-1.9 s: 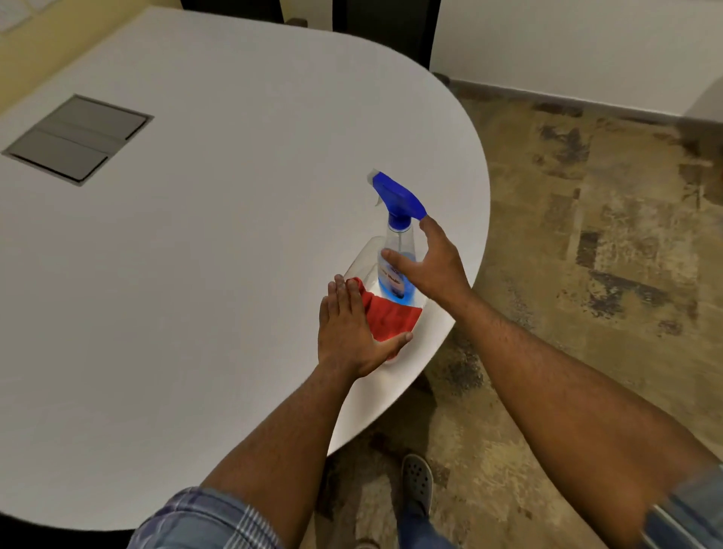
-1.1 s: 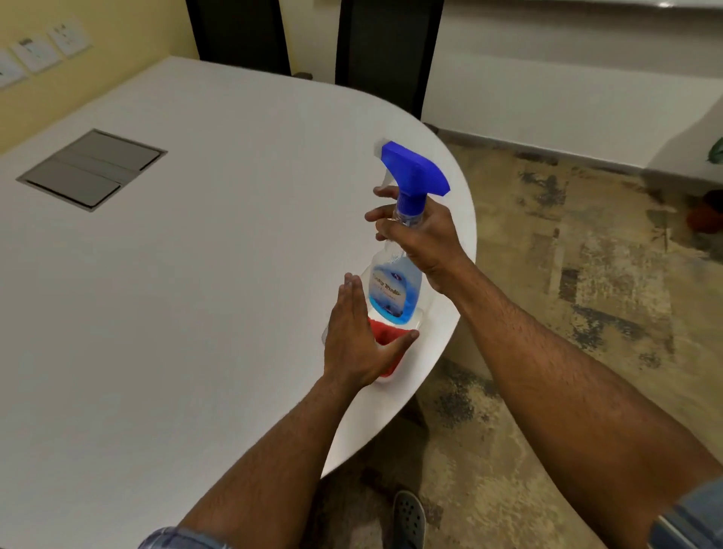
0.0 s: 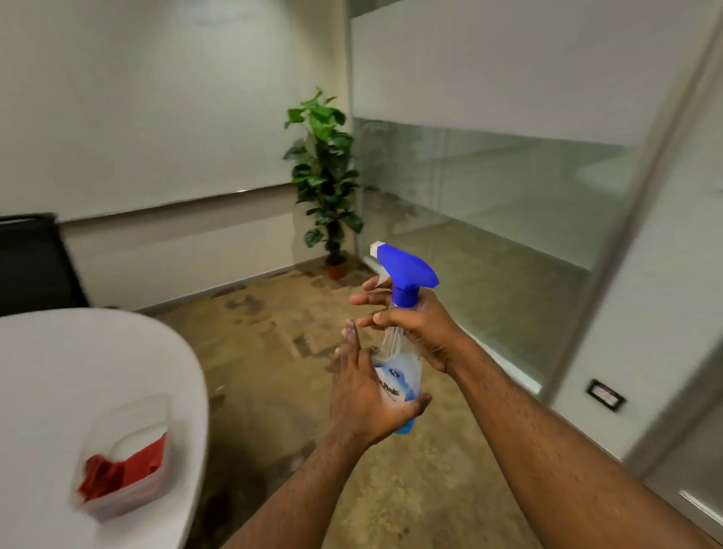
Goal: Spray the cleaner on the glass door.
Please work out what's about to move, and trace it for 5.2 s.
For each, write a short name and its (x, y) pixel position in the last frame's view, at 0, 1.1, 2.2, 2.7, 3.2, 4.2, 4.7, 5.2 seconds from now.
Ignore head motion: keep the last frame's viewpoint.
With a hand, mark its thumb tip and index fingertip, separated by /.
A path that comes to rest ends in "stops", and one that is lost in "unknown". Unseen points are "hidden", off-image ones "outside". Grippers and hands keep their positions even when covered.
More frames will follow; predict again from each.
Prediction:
spray bottle of blue cleaner: (401, 342) outside outside outside outside hidden outside outside
left hand: (430, 392)/(365, 327) outside outside outside outside outside outside outside
right hand: (378, 322)/(368, 294) outside outside outside outside unknown

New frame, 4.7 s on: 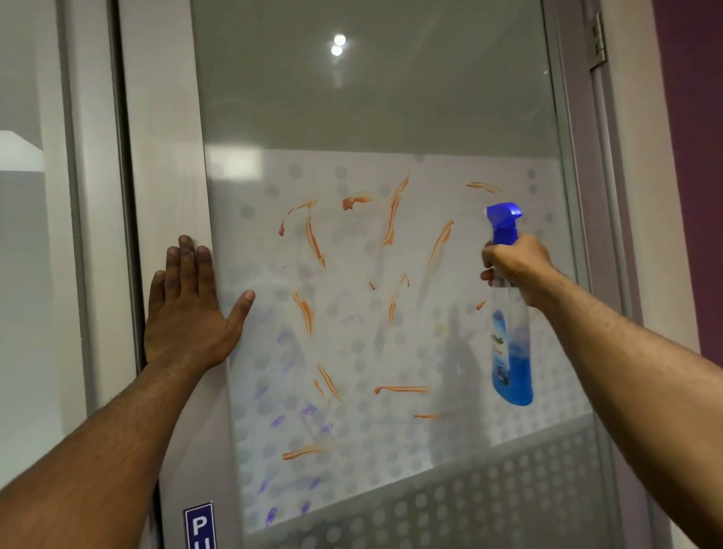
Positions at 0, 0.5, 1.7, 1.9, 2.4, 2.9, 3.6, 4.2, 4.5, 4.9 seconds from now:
spray bottle of blue cleaner: (508, 306) (398, 337) (383, 458) (396, 469) (384, 514) (464, 521) (571, 441) (565, 335) (530, 321) (485, 367)
left hand: (247, 291)/(195, 246) (247, 291)/(195, 247) (243, 297)/(196, 256) (244, 319)/(197, 278) (252, 391)/(204, 351) (261, 396)/(208, 358) (263, 395)/(208, 354) (265, 401)/(210, 356) (265, 403)/(211, 356) (256, 405)/(198, 360)
right hand: (480, 261)/(485, 252) (368, 289)/(371, 276) (353, 408)/(354, 393) (368, 419)/(368, 406) (355, 467)/(353, 452) (439, 466)/(437, 451) (545, 389)/(549, 374) (540, 292)/(546, 280) (501, 280)/(508, 268) (456, 320)/(458, 303)

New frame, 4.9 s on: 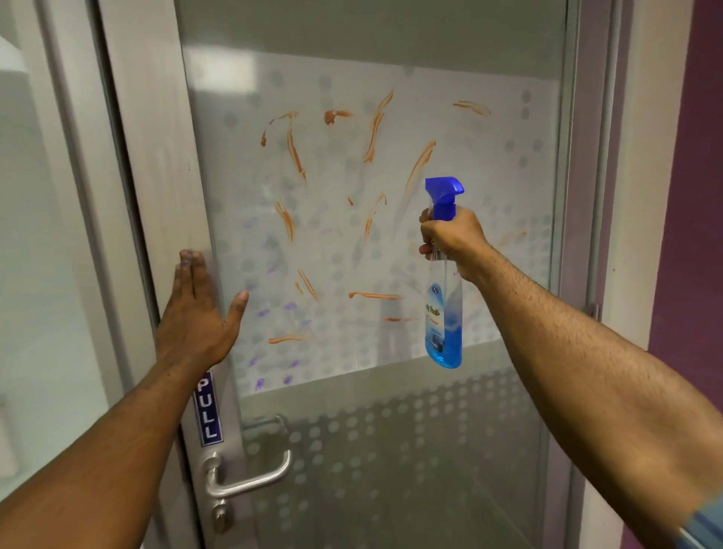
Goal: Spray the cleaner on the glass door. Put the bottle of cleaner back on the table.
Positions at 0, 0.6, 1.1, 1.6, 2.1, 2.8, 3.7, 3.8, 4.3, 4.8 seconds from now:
spray bottle of blue cleaner: (444, 276) (344, 438) outside hidden hidden hidden hidden hidden hidden hidden
left hand: (243, 295)/(192, 255) (257, 412)/(208, 350) outside unknown
right hand: (422, 234)/(428, 220) (320, 390)/(325, 371) outside/(185, 531) unknown

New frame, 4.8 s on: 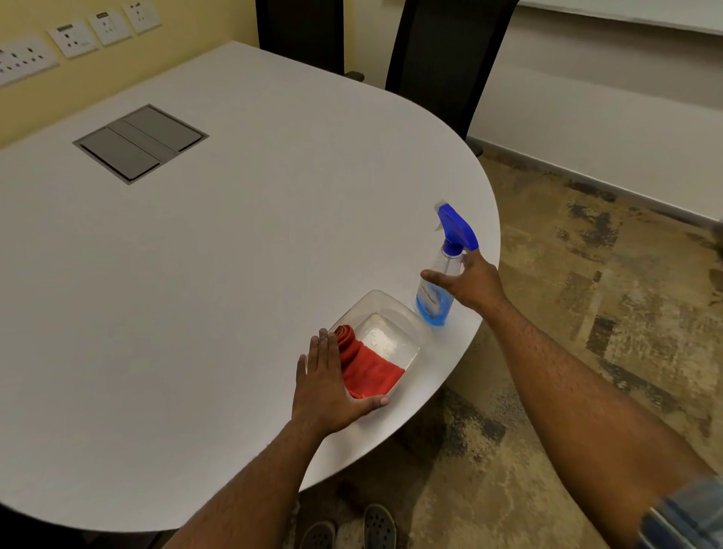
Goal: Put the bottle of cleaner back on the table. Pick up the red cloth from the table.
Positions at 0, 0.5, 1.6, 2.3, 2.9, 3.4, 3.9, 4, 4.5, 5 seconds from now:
red cloth: (366, 367) (353, 370) (359, 358) (365, 348) (373, 314) (393, 390) outside outside hidden hidden
left hand: (388, 395)/(327, 327) (342, 369)/(323, 345) (345, 326)/(337, 300) (347, 310)/(351, 307) (362, 271)/(366, 250) (403, 350)/(478, 320) outside outside unknown
right hand: (425, 271)/(456, 255) (367, 368)/(379, 354) (380, 334)/(391, 321) (391, 336)/(396, 323) (370, 352)/(378, 328) (452, 421)/(469, 387) unknown

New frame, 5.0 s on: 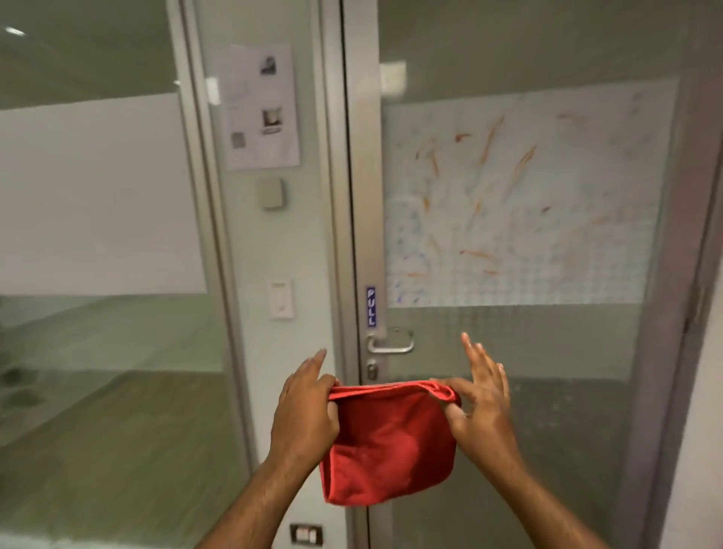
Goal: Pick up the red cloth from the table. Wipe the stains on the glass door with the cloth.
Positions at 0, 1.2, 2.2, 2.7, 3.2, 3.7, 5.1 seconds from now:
red cloth: (389, 440) (561, 216) (628, 126) (586, 162) (592, 172) (611, 140) (587, 215)
left hand: (321, 402)/(341, 387) (526, 190)/(524, 180) (540, 104)/(538, 75) (539, 101)/(537, 74) (553, 102)/(537, 73) (564, 91)/(549, 60) (557, 100)/(550, 72)
right hand: (441, 410)/(430, 396) (609, 169)/(611, 163) (602, 119)/(624, 91) (573, 153)/(577, 127) (568, 172)/(570, 147) (584, 140)/(602, 111) (567, 220)/(575, 196)

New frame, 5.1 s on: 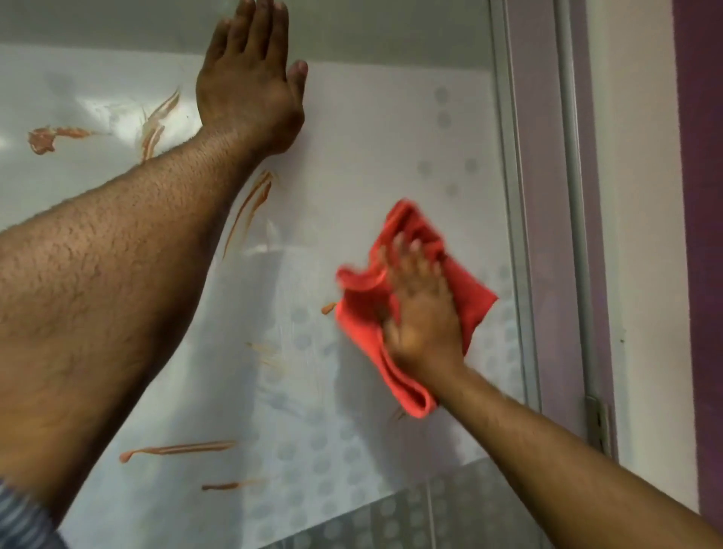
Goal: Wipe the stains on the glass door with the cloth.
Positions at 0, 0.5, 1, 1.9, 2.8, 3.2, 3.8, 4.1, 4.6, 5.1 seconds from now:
red cloth: (411, 306) hidden hidden (433, 223) (244, 99) (250, 109) (206, 161) (242, 215) (131, 255) (69, 218)

